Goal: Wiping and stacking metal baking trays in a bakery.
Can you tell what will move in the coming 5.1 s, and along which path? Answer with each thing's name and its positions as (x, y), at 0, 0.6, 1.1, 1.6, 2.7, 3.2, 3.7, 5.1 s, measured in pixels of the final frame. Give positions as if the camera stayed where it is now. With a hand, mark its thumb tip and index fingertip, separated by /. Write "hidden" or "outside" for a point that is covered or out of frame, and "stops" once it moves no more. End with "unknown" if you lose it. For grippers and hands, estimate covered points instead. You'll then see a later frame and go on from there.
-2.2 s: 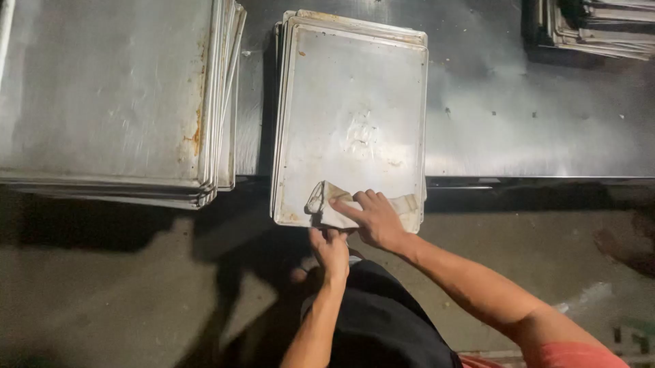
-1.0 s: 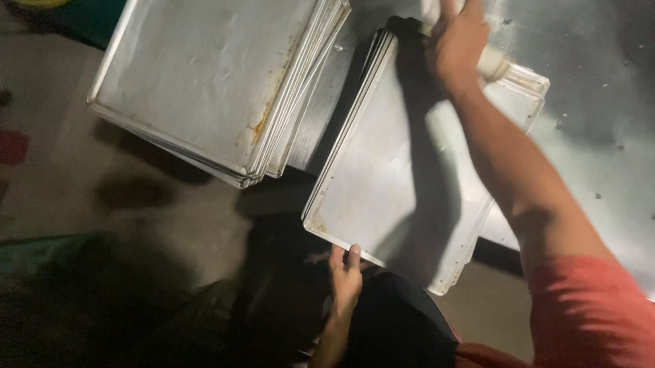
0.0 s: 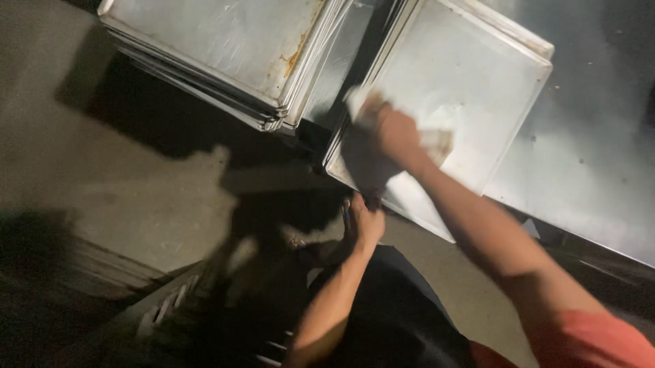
stained white cloth: (394, 125) (474, 280) (481, 109) (487, 66) (517, 208) (525, 127) (479, 80) (587, 194)
metal baking tray: (440, 112) (444, 131) (422, 142) (426, 156) (400, 82) (391, 168) (415, 199) (256, 1)
left hand: (378, 188)/(368, 174) (383, 206)/(353, 192) (374, 232)/(346, 211) (374, 234)/(347, 212) (364, 189)/(361, 189) (362, 255)/(360, 230) (397, 284)/(386, 247) (266, 191)/(288, 147)
right hand: (379, 124)/(384, 113) (458, 274)/(460, 249) (467, 119)/(479, 112) (466, 76)/(469, 42) (464, 258)/(481, 239) (505, 123)/(517, 95) (469, 76)/(472, 55) (546, 221)/(608, 188)

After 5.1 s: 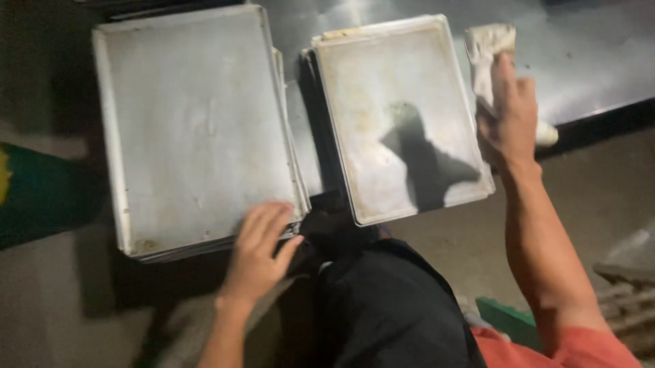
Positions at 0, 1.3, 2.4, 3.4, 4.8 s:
stained white cloth: (496, 72) (444, 16) (344, 34) (512, 197) (428, 155)
metal baking tray: (399, 123) (392, 101) (393, 100) (392, 106) (389, 107)
left hand: (300, 240)/(291, 205) (410, 207)/(394, 205) (406, 202)/(391, 201) (407, 191)/(395, 183) (394, 212)/(380, 220)
right hand: (488, 108)/(504, 60) (403, 29)/(401, 10) (338, 42)/(326, 34) (482, 196)/(474, 178) (417, 165)/(394, 157)

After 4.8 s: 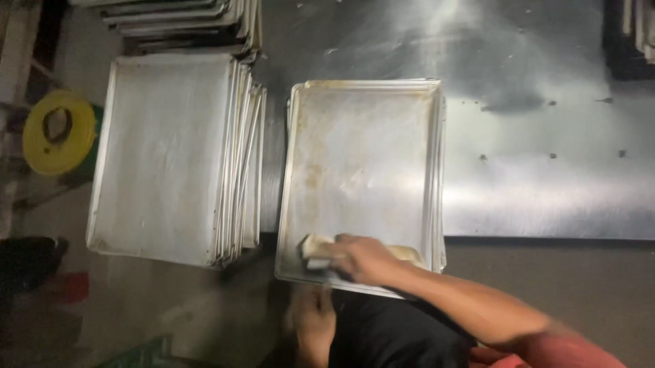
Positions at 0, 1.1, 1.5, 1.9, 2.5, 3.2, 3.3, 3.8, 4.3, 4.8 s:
stained white cloth: (353, 256) (391, 141) (303, 235) (298, 161) (501, 190) (353, 257) (338, 278) (433, 90) (328, 115) (317, 242)
metal baking tray: (358, 184) (334, 206) (362, 214) (353, 209) (165, 172) (164, 164) stops
metal baking tray: hidden (292, 245) (292, 245) (292, 245) (292, 245) (292, 245) (203, 203) (177, 196) (173, 199) (187, 203)
left hand: (329, 286)/(319, 287) (296, 286)/(292, 257) (317, 297)/(313, 260) (326, 288)/(330, 270) (124, 282)/(133, 252) (332, 292)/(340, 288) (328, 287)/(333, 278) (324, 284)/(327, 275) (320, 279)/(322, 268) (325, 280)/(327, 269)
right hand: (332, 263)/(318, 246) (370, 140)/(361, 129) (293, 246)/(264, 245) (303, 174)/(299, 154) (496, 170)/(503, 161) (343, 266)/(335, 234) (322, 292)/(312, 262) (400, 88)/(393, 73) (323, 127)/(324, 122) (309, 261)/(287, 239)

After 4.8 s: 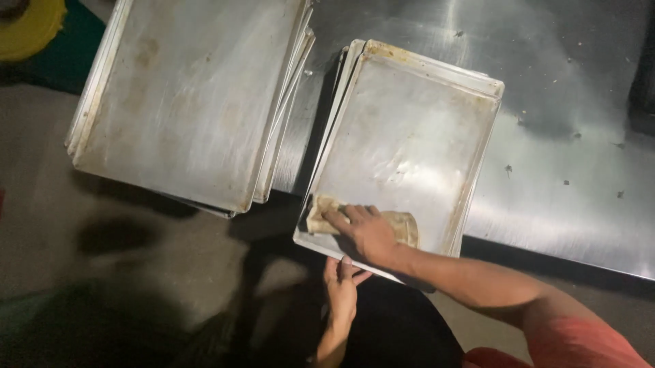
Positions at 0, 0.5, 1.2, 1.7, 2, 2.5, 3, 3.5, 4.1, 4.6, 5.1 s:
stained white cloth: (360, 222) (381, 62) (381, 260) (497, 209) (482, 92) (476, 46) (434, 293) outside (475, 148) (409, 123) (569, 145)
metal baking tray: (399, 169) (372, 174) (372, 199) (397, 204) (444, 181) (462, 173) (420, 220) (397, 256) (393, 289) (427, 255) (390, 228)
left hand: (346, 259)/(345, 248) (342, 245)/(338, 235) (356, 246)/(360, 225) (363, 247)/(336, 231) (359, 254)/(333, 237) (358, 249)/(336, 232) (337, 266)/(330, 240) (367, 266)/(402, 263) (326, 297)/(330, 269) (359, 302)/(353, 270) (307, 308)/(297, 310)
right hand: (346, 239)/(328, 212) (374, 65)/(368, 51) (380, 279)/(377, 249) (487, 206)/(497, 202) (469, 94)/(477, 85) (451, 51)/(449, 19) (414, 301)/(408, 273) outside/(583, 367) (443, 150)/(434, 132) (377, 136)/(362, 121) (557, 202)/(545, 172)

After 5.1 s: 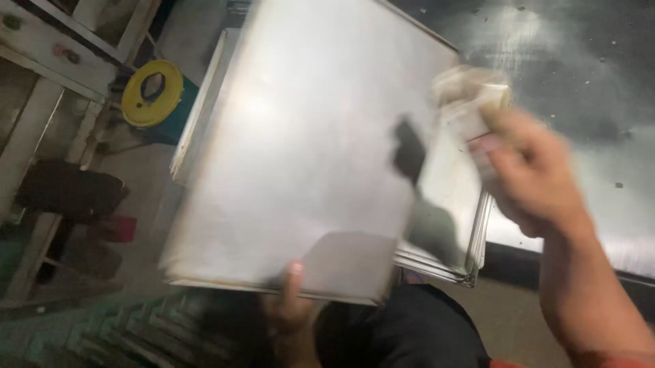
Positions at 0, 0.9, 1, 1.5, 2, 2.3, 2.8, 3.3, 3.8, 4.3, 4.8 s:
stained white cloth: (473, 107) (310, 54) (302, 46) (374, 76) (298, 111) (305, 100) (427, 207) (404, 237) (456, 148) (400, 227) (398, 170)
metal baking tray: (312, 148) (234, 139) (234, 143) (230, 131) (235, 123) (220, 130) stops
metal baking tray: (450, 184) (450, 184) (450, 184) (450, 184) (450, 184) (450, 184) (450, 184) (411, 163) (413, 163) (416, 167) (418, 164)
left hand: (310, 278)/(296, 269) (227, 230)/(239, 202) (225, 228)/(236, 202) (219, 225)/(222, 186) (206, 142)/(183, 117) (183, 147)/(160, 127) (362, 284)/(356, 275) (381, 250)/(375, 248) (386, 252)/(377, 243) (388, 257)/(379, 250) (393, 253)/(388, 249)
right hand: (479, 152)/(465, 132) (309, 71)/(312, 49) (301, 57)/(301, 39) (367, 68)/(379, 58) (294, 118)/(299, 109) (304, 115)/(312, 97) (414, 212)/(412, 185) (388, 248)/(379, 220) (449, 159)/(436, 140) (399, 208)/(383, 205) (395, 171)/(376, 157)

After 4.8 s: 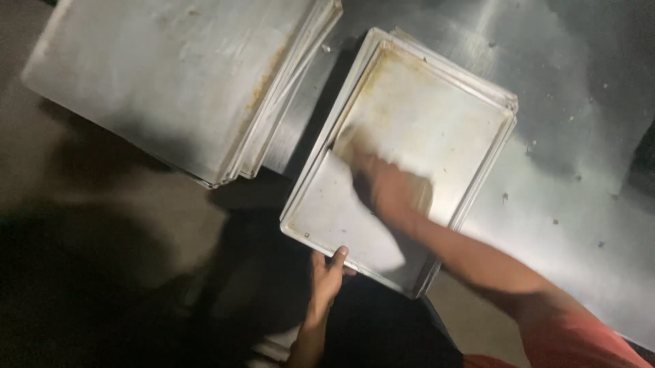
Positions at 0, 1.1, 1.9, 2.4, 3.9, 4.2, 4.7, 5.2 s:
stained white cloth: (381, 172) (348, 252) (493, 191) (560, 196) (317, 278) (447, 127) (595, 282) (510, 311)
metal baking tray: (399, 166) (401, 166) (409, 169) (418, 203) (393, 275) (426, 298) (245, 299) (120, 72)
left hand: (345, 250)/(338, 240) (350, 236)/(354, 219) (346, 243)/(333, 220) (329, 298)/(315, 269) (321, 324)/(323, 290) (342, 327)/(339, 290) outside (93, 194)/(147, 157)
right hand: (377, 171)/(362, 148) (345, 266)/(337, 249) (482, 195)/(492, 189) (566, 179)/(566, 167) (307, 278)/(285, 260) (416, 124)/(422, 121) (587, 280)/(594, 251) (515, 300)/(518, 289)

